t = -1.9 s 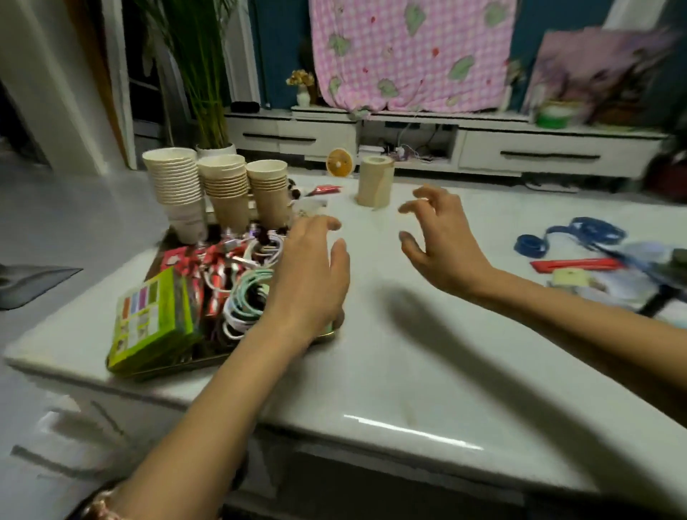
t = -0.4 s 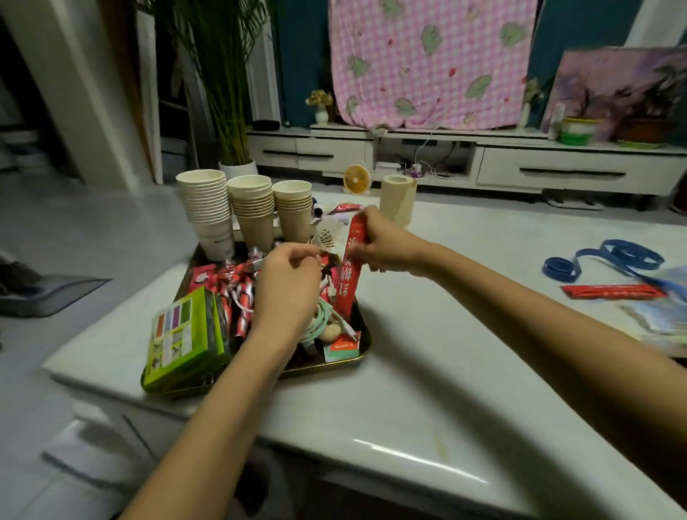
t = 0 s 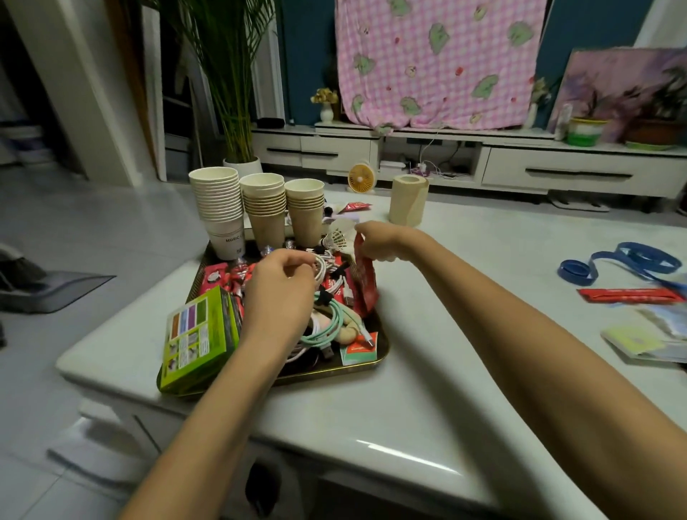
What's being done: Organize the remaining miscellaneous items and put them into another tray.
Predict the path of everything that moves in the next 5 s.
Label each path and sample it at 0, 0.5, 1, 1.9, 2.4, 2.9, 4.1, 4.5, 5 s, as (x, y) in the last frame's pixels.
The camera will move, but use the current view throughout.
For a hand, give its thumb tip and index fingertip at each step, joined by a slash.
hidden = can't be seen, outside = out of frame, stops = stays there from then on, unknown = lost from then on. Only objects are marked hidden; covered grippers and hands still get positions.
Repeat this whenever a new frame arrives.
red tea sachet: (364, 277) (355, 284) (347, 292) stops
red tea sachet: (630, 296) (630, 296) (630, 296) (577, 244) (377, 252) (357, 267) (375, 259) (355, 260) (341, 274)
left hand: (298, 261)/(321, 255) (336, 272)/(356, 263) (461, 288)/(481, 283) (510, 300)/(531, 296) (385, 267)/(396, 261) (341, 273)/(354, 257) (373, 275)/(393, 269) (339, 278)/(354, 275) (332, 280)/(349, 276)
right hand: (359, 251)/(347, 246) (341, 281)/(342, 274) (554, 275)/(541, 251) (544, 244)/(536, 235) (378, 251)/(369, 237) (349, 284)/(348, 272) (377, 273)/(383, 269) (361, 255)/(354, 236) (332, 275)/(328, 254)

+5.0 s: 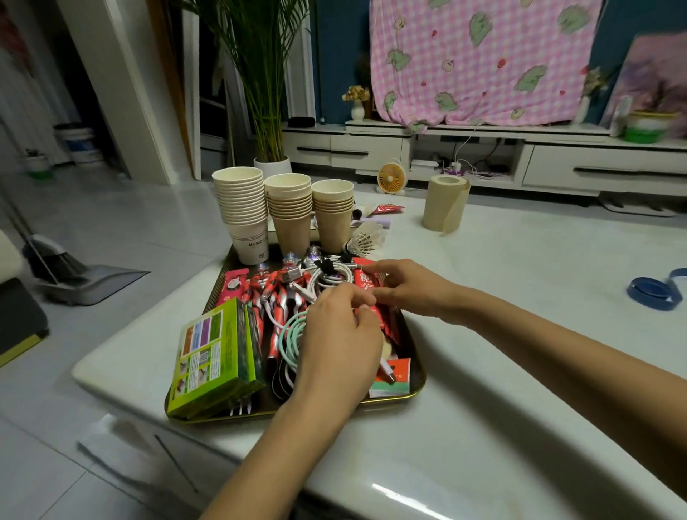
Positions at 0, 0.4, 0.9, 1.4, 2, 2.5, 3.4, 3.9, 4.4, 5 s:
left hand: (360, 299)/(380, 295) (369, 294)/(390, 289) (560, 328)/(574, 320) outside outside outside outside outside outside outside
right hand: (360, 289)/(356, 264) (374, 288)/(367, 274) (601, 309)/(583, 295) outside outside outside outside outside outside outside

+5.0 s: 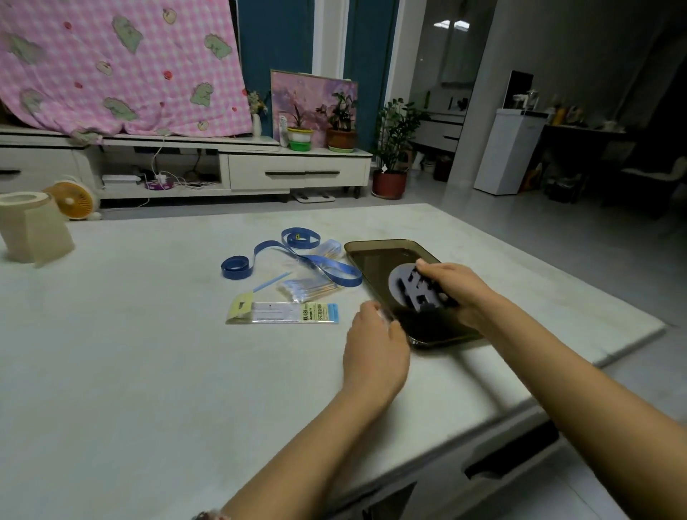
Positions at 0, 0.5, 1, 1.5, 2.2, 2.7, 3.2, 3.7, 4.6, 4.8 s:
black folding phone stand: (419, 287) (401, 299) (373, 298) (365, 321) (356, 283) (329, 285) stops
long flat packet with barcode label: (283, 312) (283, 312) (283, 312) (283, 312) (283, 312) (253, 306) (245, 313) (267, 250) (331, 353) (323, 367)
dark tray with gold rim: (419, 294) (415, 306) (408, 340) (418, 342) (408, 336) stops
left hand: (394, 312)/(379, 295) (425, 334)/(414, 345) (358, 328)/(351, 305) (347, 328)/(345, 298) (350, 321)/(339, 303) (352, 341)/(347, 308) unknown
right hand: (412, 262)/(410, 273) (404, 284)/(405, 287) (374, 279)/(382, 279) (381, 340)/(362, 296) (367, 304)/(381, 269) (260, 318)/(279, 307) (259, 309)/(266, 310) (289, 229)/(281, 227) (344, 329)/(367, 319) (303, 286)/(318, 286)

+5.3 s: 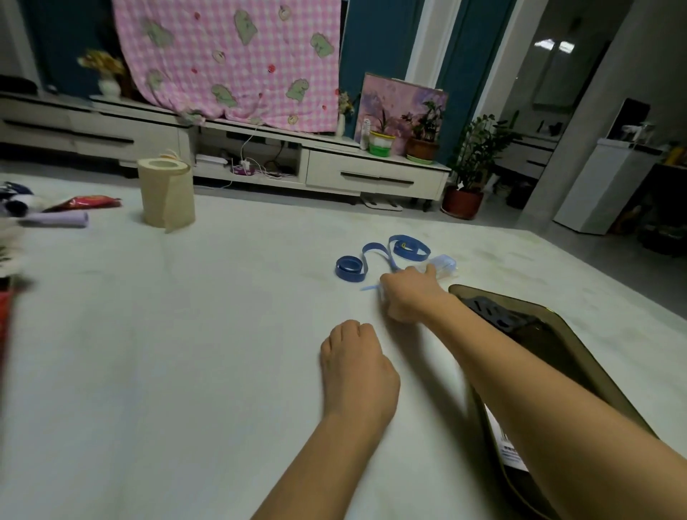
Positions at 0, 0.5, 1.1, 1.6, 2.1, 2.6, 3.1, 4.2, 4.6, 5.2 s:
clear bag of cotton swabs: (386, 294) (407, 275) (508, 386) stops
clear bag of cotton swabs: (439, 266) (439, 266) (439, 266) (439, 266) (434, 262) (429, 258) (452, 236) (497, 339) (500, 331) (524, 351)
left hand: (369, 344)/(370, 321) (376, 347)/(378, 325) (460, 356)/(447, 339) (418, 345)/(421, 327) (406, 326)/(409, 315) (408, 323)/(409, 316) (405, 322)/(407, 316) (413, 339)/(414, 329) stops
right hand: (396, 293)/(389, 289) (414, 243)/(403, 241) (509, 349)/(516, 350) (450, 291)/(439, 288) (408, 266)/(426, 262) (427, 271)/(430, 266) (453, 246)/(453, 240) (467, 365)/(478, 318) (484, 341)/(484, 314) (499, 304)/(494, 286)

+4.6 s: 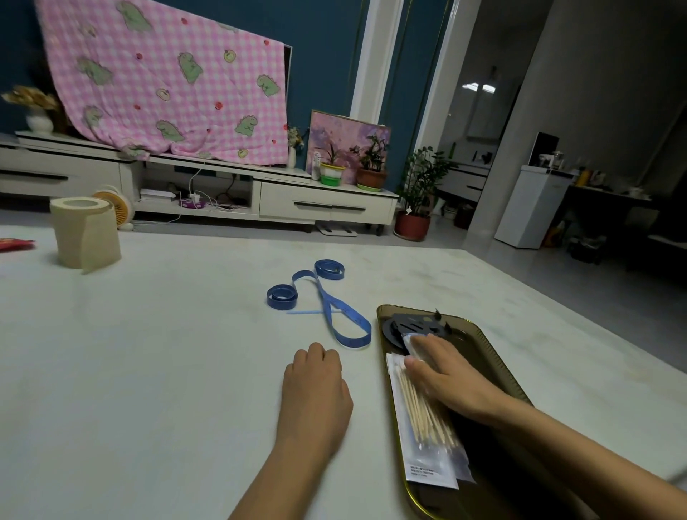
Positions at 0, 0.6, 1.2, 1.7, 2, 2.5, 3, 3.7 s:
clear bag of cotton swabs: (419, 345) (312, 346) (220, 347) stops
thin light blue stick: (312, 312) (312, 312) (312, 312) (312, 312) (330, 293) (368, 251) (224, 338) (224, 338)
dark tray with gold rim: (467, 402) (467, 402) (467, 402) (467, 402) (467, 402) (467, 402) (471, 405) (365, 359)
left hand: (332, 361)/(338, 354) (336, 360)/(342, 354) (282, 354)/(294, 338) (280, 355)/(292, 338) (282, 355)/(293, 340) (320, 357)/(326, 350) (390, 384)/(381, 379) (272, 358)/(276, 378)
right hand: (404, 356)/(407, 331) (414, 320)/(410, 304) (284, 299)/(287, 293) (348, 298)/(350, 288) (306, 308)/(303, 317) (382, 215)/(373, 215) (493, 348)/(501, 356) (396, 301)/(398, 314)

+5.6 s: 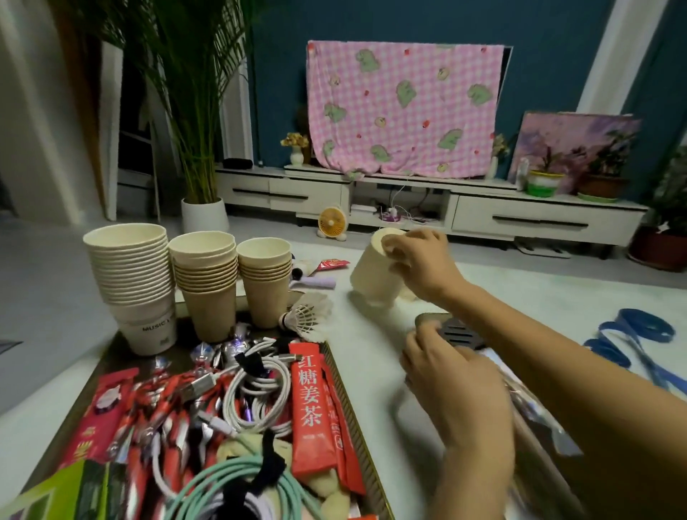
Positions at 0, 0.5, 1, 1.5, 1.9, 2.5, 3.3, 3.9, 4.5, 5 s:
beige toilet paper roll: (379, 267) (574, 332) outside outside outside (679, 421) outside outside outside hidden
right hand: (395, 259)/(386, 240) (582, 291)/(582, 269) outside/(667, 336) outside/(642, 346) outside/(648, 344) outside/(641, 329) outside/(610, 357) (673, 436)/(657, 384) (529, 324)/(525, 297) (356, 295)/(348, 300)

